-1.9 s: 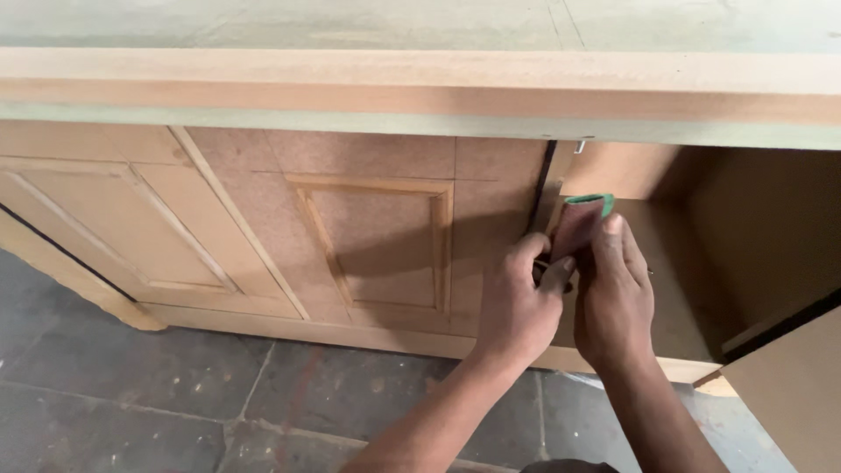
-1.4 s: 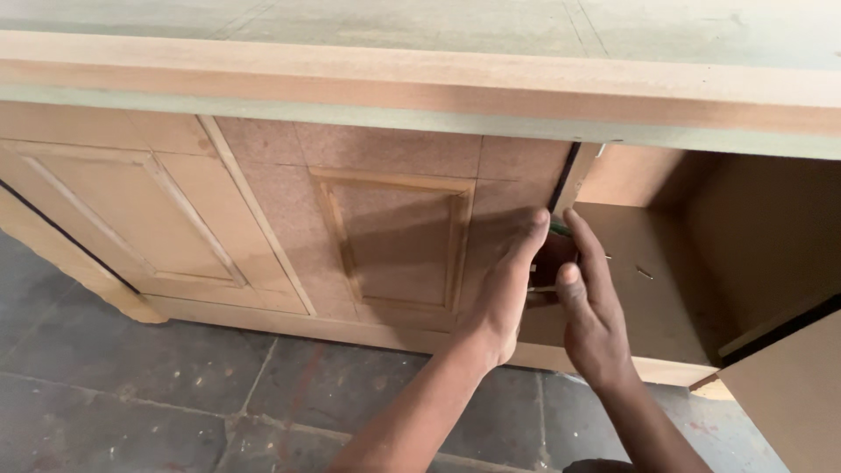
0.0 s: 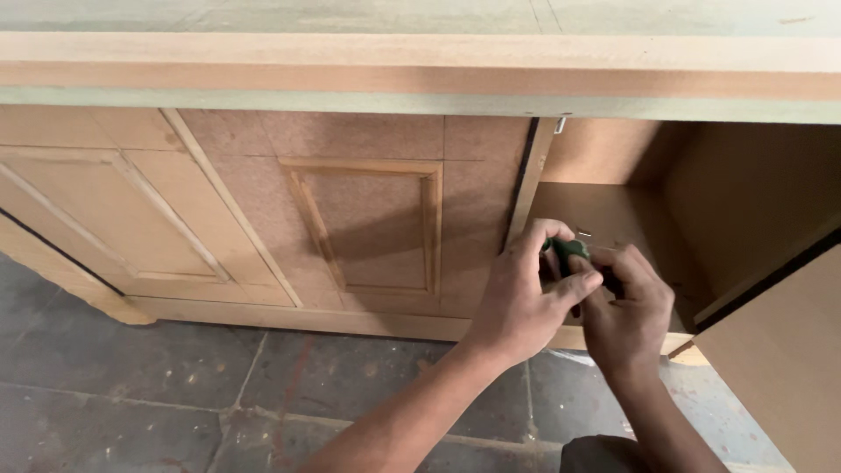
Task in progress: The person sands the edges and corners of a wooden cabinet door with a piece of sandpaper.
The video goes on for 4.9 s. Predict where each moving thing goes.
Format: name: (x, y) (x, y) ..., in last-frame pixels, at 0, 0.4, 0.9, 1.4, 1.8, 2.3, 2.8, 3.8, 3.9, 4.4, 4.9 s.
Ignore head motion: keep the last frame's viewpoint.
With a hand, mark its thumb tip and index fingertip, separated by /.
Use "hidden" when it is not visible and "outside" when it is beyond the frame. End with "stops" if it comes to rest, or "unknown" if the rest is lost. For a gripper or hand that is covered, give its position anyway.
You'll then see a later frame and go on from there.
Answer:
maroon sandpaper with green backing: (569, 256) (568, 274) (565, 266) (537, 280) (537, 280) (541, 280) (541, 277) (538, 293) (535, 282) (522, 283) (527, 288)
left hand: (597, 275)/(568, 237) (541, 264)/(548, 239) (580, 276)/(543, 268) (540, 264)/(541, 241) (540, 262)/(540, 230) (538, 266)/(538, 231) (537, 262)/(541, 225) (541, 269)/(549, 245) (524, 277)/(547, 249) (501, 275)/(522, 233) (516, 260)/(525, 249)
right hand: (577, 264)/(581, 256) (605, 255)/(592, 254) (558, 272)/(559, 233) (549, 281)/(542, 251) (549, 277)/(540, 254) (545, 292)/(538, 271) (552, 281)/(546, 278) (556, 272)/(551, 284) (554, 273)/(561, 270) (536, 286)/(531, 248) (553, 282)/(555, 288)

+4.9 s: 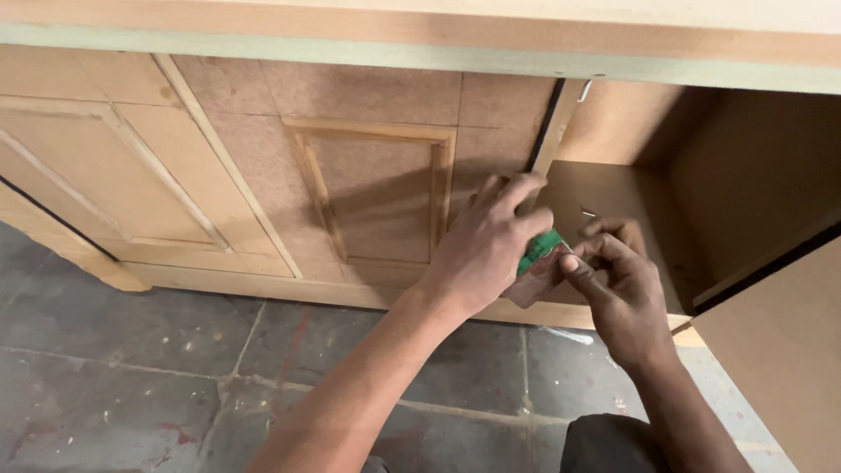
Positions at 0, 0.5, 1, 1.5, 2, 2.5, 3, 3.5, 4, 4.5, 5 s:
maroon sandpaper with green backing: (539, 267) (593, 213) (564, 211) (525, 226) (544, 279) (541, 296) (538, 314) (534, 326) (545, 326) (543, 329) (546, 343)
left hand: (529, 237)/(540, 226) (575, 244)/(573, 231) (558, 239)/(550, 197) (509, 195)/(511, 188) (545, 257)/(539, 261) (554, 286)/(534, 282) (549, 284)/(548, 284) (542, 292)/(549, 290) (564, 300)/(559, 302) (566, 304)/(560, 302) (576, 316)/(578, 322)
right hand: (565, 262)/(567, 268) (614, 240)/(615, 243) (581, 253)/(574, 238) (515, 304)/(507, 290) (557, 281)/(564, 262) (558, 292)/(556, 292) (558, 298)/(565, 299) (554, 310)/(553, 304) (568, 311)/(568, 323) (572, 318)/(578, 319) (590, 326)/(605, 333)

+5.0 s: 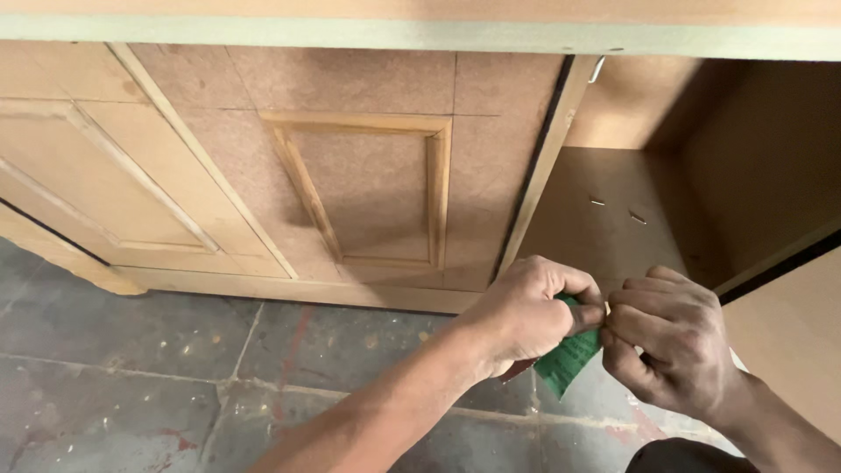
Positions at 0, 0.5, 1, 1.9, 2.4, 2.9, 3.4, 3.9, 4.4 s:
maroon sandpaper with green backing: (562, 352) (691, 379) (782, 441) (761, 417) (742, 433) (737, 382) (726, 403) (739, 376) (713, 392)
left hand: (593, 321)/(596, 329) (710, 348)/(726, 340) (820, 411)/(831, 411) (789, 383)/(789, 390) (782, 369)/(776, 386) (742, 371)/(767, 359) (758, 373)/(754, 365) (733, 370)/(758, 358) (742, 376)/(748, 353)
right hand: (610, 335)/(628, 343) (720, 374)/(732, 382) (814, 433)/outside (768, 444)/(771, 425) (768, 401)/(824, 427) (748, 413)/(763, 392) (780, 406)/(814, 419) (733, 408)/(782, 399) (800, 419)/(760, 390)

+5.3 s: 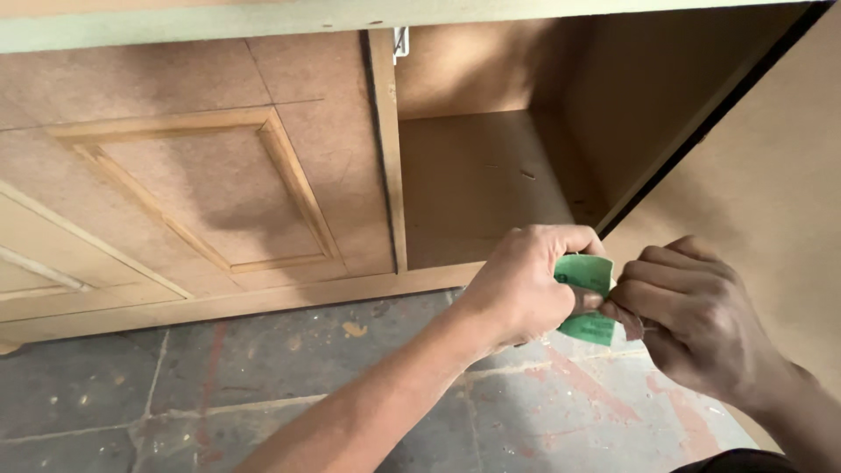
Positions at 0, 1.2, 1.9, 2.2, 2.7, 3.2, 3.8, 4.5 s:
maroon sandpaper with green backing: (585, 297) (567, 311) (595, 292) (571, 306) (590, 296) (570, 297) (483, 252) (546, 264)
narrow curled sandpaper strip: (632, 325) (627, 352) (633, 353) (634, 369) (581, 354) (649, 356) hidden hidden
left hand: (592, 300)/(598, 281) (593, 317)/(602, 286) (595, 316)/(604, 284) (611, 321)/(606, 290) (579, 311)/(593, 293) (607, 305)/(601, 266) (508, 241)/(501, 222) (531, 257)/(551, 218)
right hand: (609, 304)/(628, 315) (605, 334)/(617, 314) (619, 350)/(621, 326) (607, 349)/(623, 322) (582, 356)/(584, 359) (610, 331)/(629, 319) (653, 280)/(656, 280) (619, 258)/(605, 241)

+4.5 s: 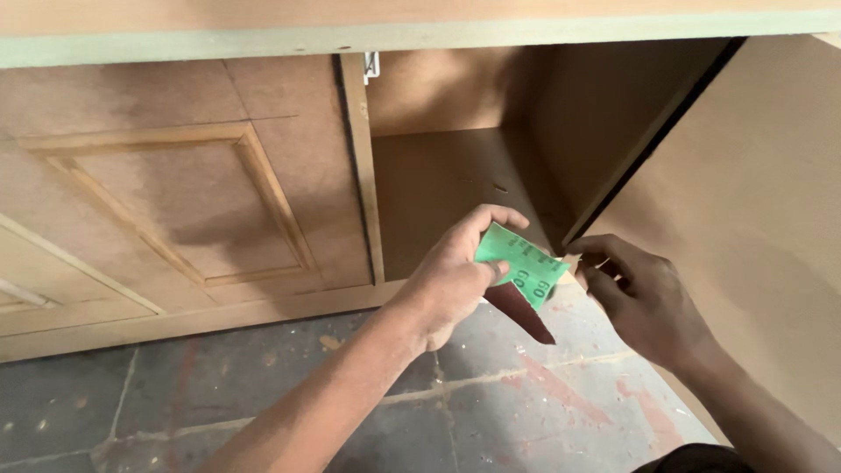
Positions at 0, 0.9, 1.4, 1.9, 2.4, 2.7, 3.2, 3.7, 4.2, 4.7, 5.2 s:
maroon sandpaper with green backing: (520, 273) (537, 290) (548, 292) (552, 290) (545, 307) (544, 296) (544, 301) (545, 316) (570, 294) (554, 287) (555, 282)
left hand: (506, 267)/(525, 229) (519, 300)/(571, 237) (532, 293)/(575, 252) (540, 287)/(542, 259) (541, 300)/(549, 248) (543, 284)/(546, 263) (535, 288)/(552, 264) (527, 307)/(569, 238) (575, 289)/(578, 246) (550, 275)/(550, 264) (558, 252)/(538, 252)
right hand: (589, 267)/(576, 251) (582, 291)/(548, 268) (603, 293)/(575, 250) (589, 297)/(561, 293) (579, 296)/(562, 300) (584, 290)/(566, 295) (574, 301)/(559, 295) (562, 301)/(547, 293) (595, 265)/(592, 276) (605, 257)/(569, 274) (557, 293)/(562, 308)

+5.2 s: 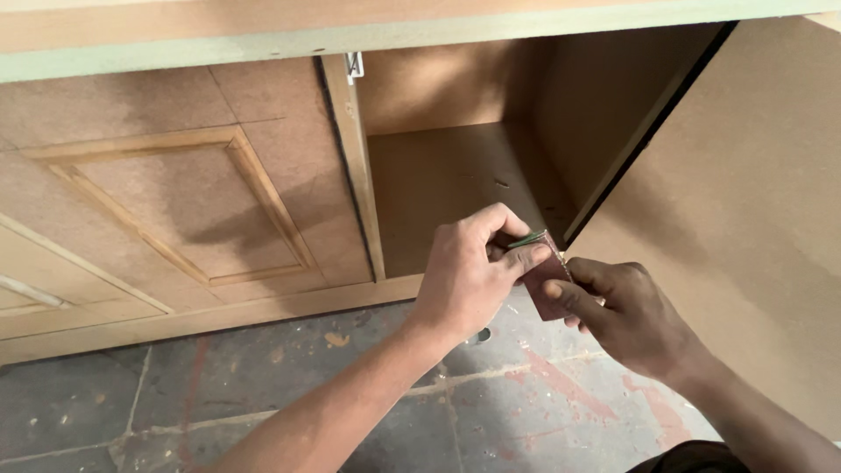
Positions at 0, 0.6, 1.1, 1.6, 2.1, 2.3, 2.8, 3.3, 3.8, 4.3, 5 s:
maroon sandpaper with green backing: (544, 276) (549, 259) (538, 277) (546, 245) (558, 252) (570, 258) (558, 278) (550, 293) (556, 303) (555, 317) (551, 318)
left hand: (545, 246)/(525, 246) (539, 234)/(531, 222) (538, 252)/(529, 254) (563, 258)/(542, 194) (558, 249)/(545, 228) (567, 265)/(567, 250) (557, 279)/(557, 225) (571, 283)/(557, 249) (584, 297)/(571, 267) (566, 289)/(565, 290) (577, 293)/(569, 293)
right hand: (547, 287)/(553, 302) (560, 290)/(560, 290) (555, 322)/(556, 258) (580, 265)/(574, 255) (572, 284)/(577, 254) (586, 264)/(594, 255) (606, 250)/(570, 252) (585, 263)/(564, 252) (587, 274)/(577, 282) (587, 296)/(587, 291) (591, 296)/(590, 302)

